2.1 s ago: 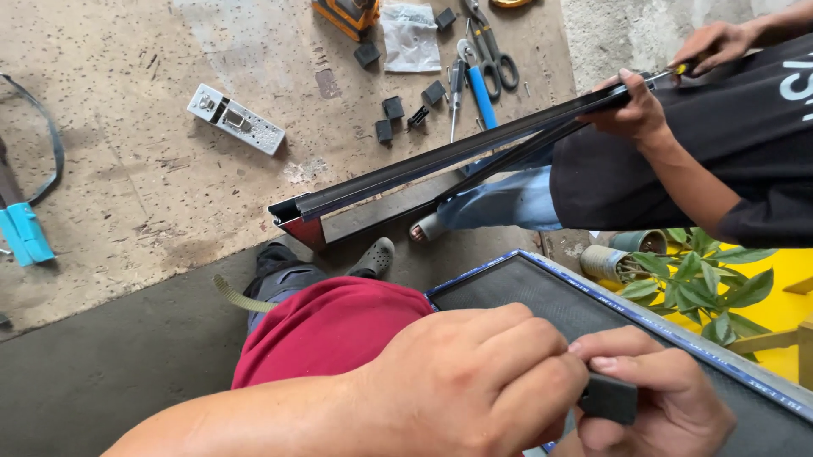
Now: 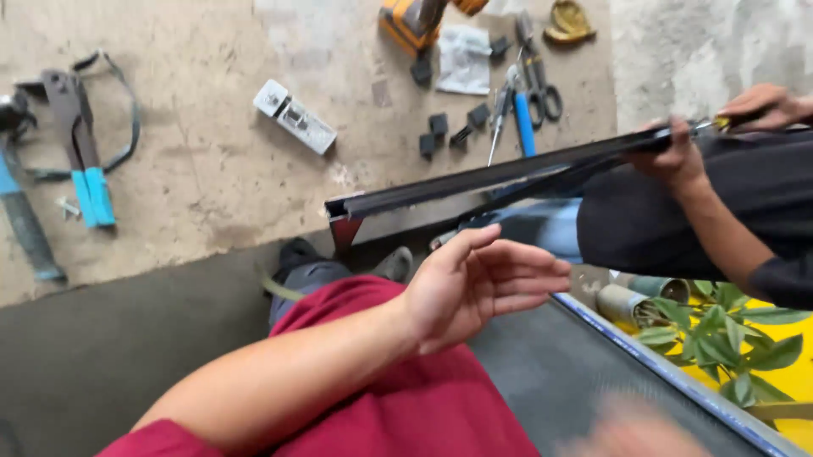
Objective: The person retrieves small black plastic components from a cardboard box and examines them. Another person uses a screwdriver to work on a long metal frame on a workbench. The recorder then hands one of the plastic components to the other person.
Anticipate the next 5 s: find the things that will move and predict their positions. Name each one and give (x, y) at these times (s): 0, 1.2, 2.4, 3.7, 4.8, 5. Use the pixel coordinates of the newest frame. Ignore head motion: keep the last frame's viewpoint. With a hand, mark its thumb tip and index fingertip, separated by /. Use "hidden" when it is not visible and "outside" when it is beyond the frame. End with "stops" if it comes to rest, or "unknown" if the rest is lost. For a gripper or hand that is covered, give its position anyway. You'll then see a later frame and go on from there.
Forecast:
small black plastic component: hidden (578, 383) (605, 400) (602, 420) (630, 418) (554, 349)
small silver screw: hidden hidden hidden hidden (625, 424) (515, 329)
left hand: (497, 225)/(553, 258) (558, 403)/(553, 353) (567, 424)/(581, 406) (567, 404)/(548, 416) (515, 313)/(552, 305) (517, 267)/(567, 297)

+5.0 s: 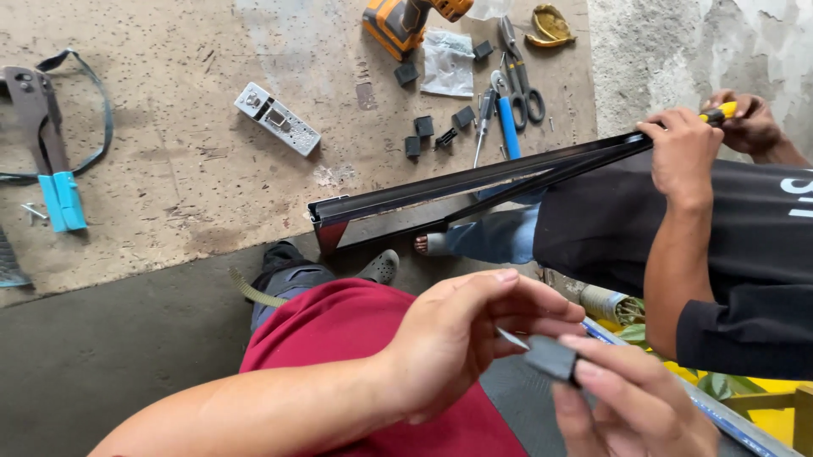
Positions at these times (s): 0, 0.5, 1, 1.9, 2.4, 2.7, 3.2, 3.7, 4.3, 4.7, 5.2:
small black plastic component: (551, 359) (591, 378) (576, 382) (599, 414) (598, 418) (591, 414) (589, 399) (594, 419) (592, 402) (585, 409) (590, 399)
small silver screw: (512, 339) hidden hidden hidden hidden hidden hidden (591, 451) hidden hidden hidden
left hand: (515, 277)/(564, 307) (533, 364)/(550, 330) (583, 433)/(600, 342) (602, 456)/(625, 371) (586, 426)/(634, 376) (588, 426)/(614, 377) (594, 437)/(600, 363) (585, 440)/(606, 387) (600, 438)/(593, 373) (592, 432)/(582, 373) (588, 432)/(582, 362)
right hand: (556, 394)/(587, 381) (617, 392)/(603, 348) (602, 388)/(572, 342) (619, 410)/(590, 382) (635, 424)/(599, 372) (629, 432)/(598, 385) (583, 432)/(594, 364) (583, 429)/(591, 393) (578, 421)/(595, 401) outside/(592, 420) (601, 431)/(593, 393)

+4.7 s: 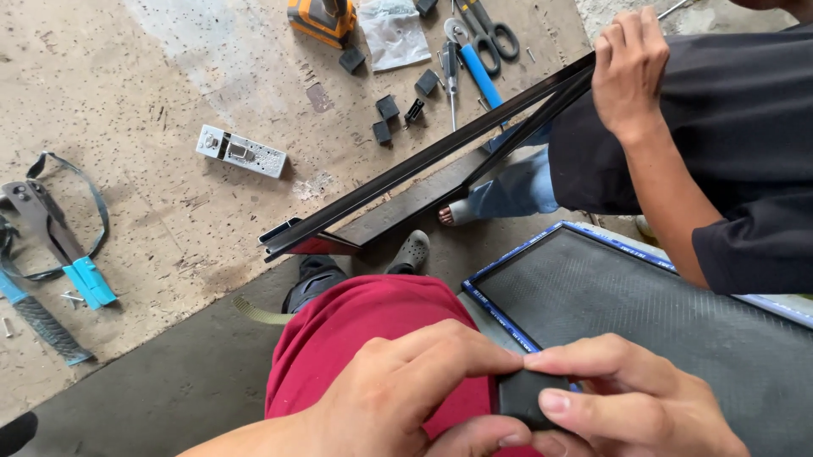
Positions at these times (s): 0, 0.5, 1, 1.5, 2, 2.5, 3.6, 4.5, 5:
small black plastic component: (532, 397) (528, 389) (513, 397) (502, 387) (508, 387) (498, 292) (516, 345) (475, 354) (451, 337)
small silver screw: hidden hidden hidden hidden hidden hidden hidden (580, 386) (501, 373)
left hand: (519, 432)/(513, 363) (511, 435)/(508, 351) (518, 430)/(514, 356) (513, 413)/(513, 351) (502, 427)/(501, 362) (476, 319)/(460, 293) (498, 385)/(479, 315) (469, 379)/(491, 331) (458, 363)/(469, 316)
right hand: (538, 447)/(547, 406) (549, 421)/(545, 376) (518, 390)/(519, 381) (516, 386)/(514, 375) (501, 416)/(529, 377) (465, 373)/(489, 351) (452, 360)/(458, 350) (565, 389)/(575, 375) (506, 378)/(508, 363)

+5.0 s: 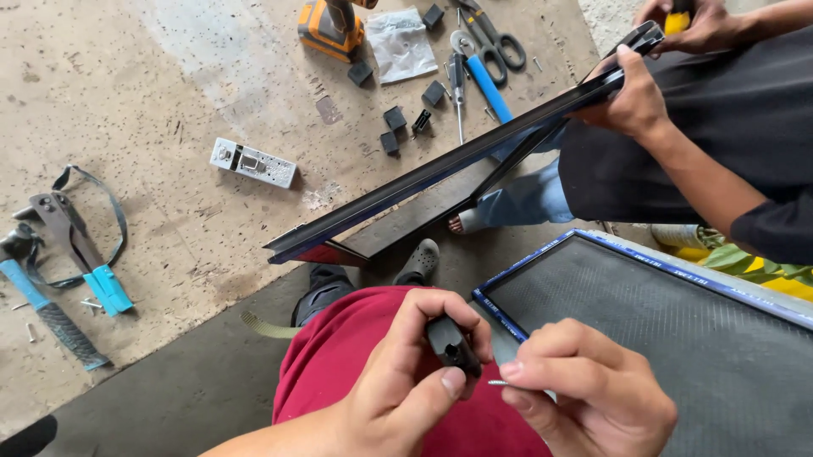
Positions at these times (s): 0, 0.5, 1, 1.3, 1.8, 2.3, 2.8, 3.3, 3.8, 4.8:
small black plastic component: (452, 347) (463, 351) (475, 358) (474, 357) (473, 371) (485, 366) (464, 362) (475, 375) (469, 349) (517, 389)
small silver screw: (503, 383) hidden hidden hidden hidden (515, 410) (462, 327) (441, 294) (426, 257) (367, 109)
left hand: (459, 373)/(470, 325) (461, 376)/(468, 349) (465, 376)/(466, 366) (462, 371)/(464, 363) (495, 402)/(477, 364) (478, 376)/(503, 352) (473, 366)/(498, 339) (482, 414)/(475, 351) (456, 371)/(458, 330) (499, 436)/(503, 362)
right hand: (508, 389)/(510, 374) (480, 366)/(487, 365) (491, 384)/(490, 383) (490, 391)/(486, 380) (504, 390)/(491, 389) (519, 433)/(510, 423) (476, 316)/(483, 328) (458, 299)/(444, 294) (418, 230)/(415, 211) (526, 405)/(515, 349)

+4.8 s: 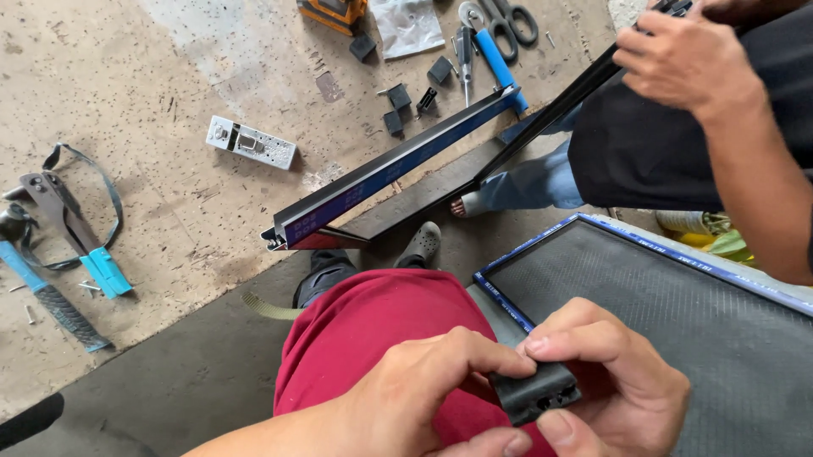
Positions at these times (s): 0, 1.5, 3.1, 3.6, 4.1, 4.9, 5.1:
small black plastic component: (535, 391) (517, 401) (519, 53) outside (487, 63) (332, 395) (331, 380)
left hand: (516, 441)/(519, 362) (512, 434)/(517, 378) (715, 31)/outside outside (638, 39)/(634, 7) (326, 390)/(320, 391) (327, 379)/(323, 380)
right hand: (544, 409)/(531, 348) (530, 429)/(534, 367) (509, 211)/(507, 200) (644, 20)/(628, 32) (652, 27)/(633, 33) outside unknown

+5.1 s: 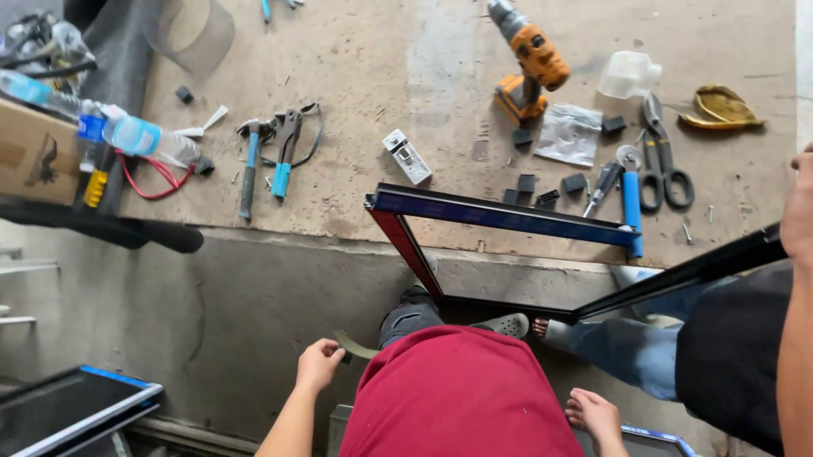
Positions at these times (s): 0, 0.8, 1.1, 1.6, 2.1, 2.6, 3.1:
small black plastic component: (343, 357) (338, 240) (374, 208) (370, 215) (411, 210) (508, 259) outside
left hand: (342, 350)/(339, 350) (320, 239)/(320, 229) (349, 210)/(342, 200) (368, 213)/(359, 196) (373, 197)/(390, 172) (537, 256)/(544, 255) (484, 311)/(483, 308)

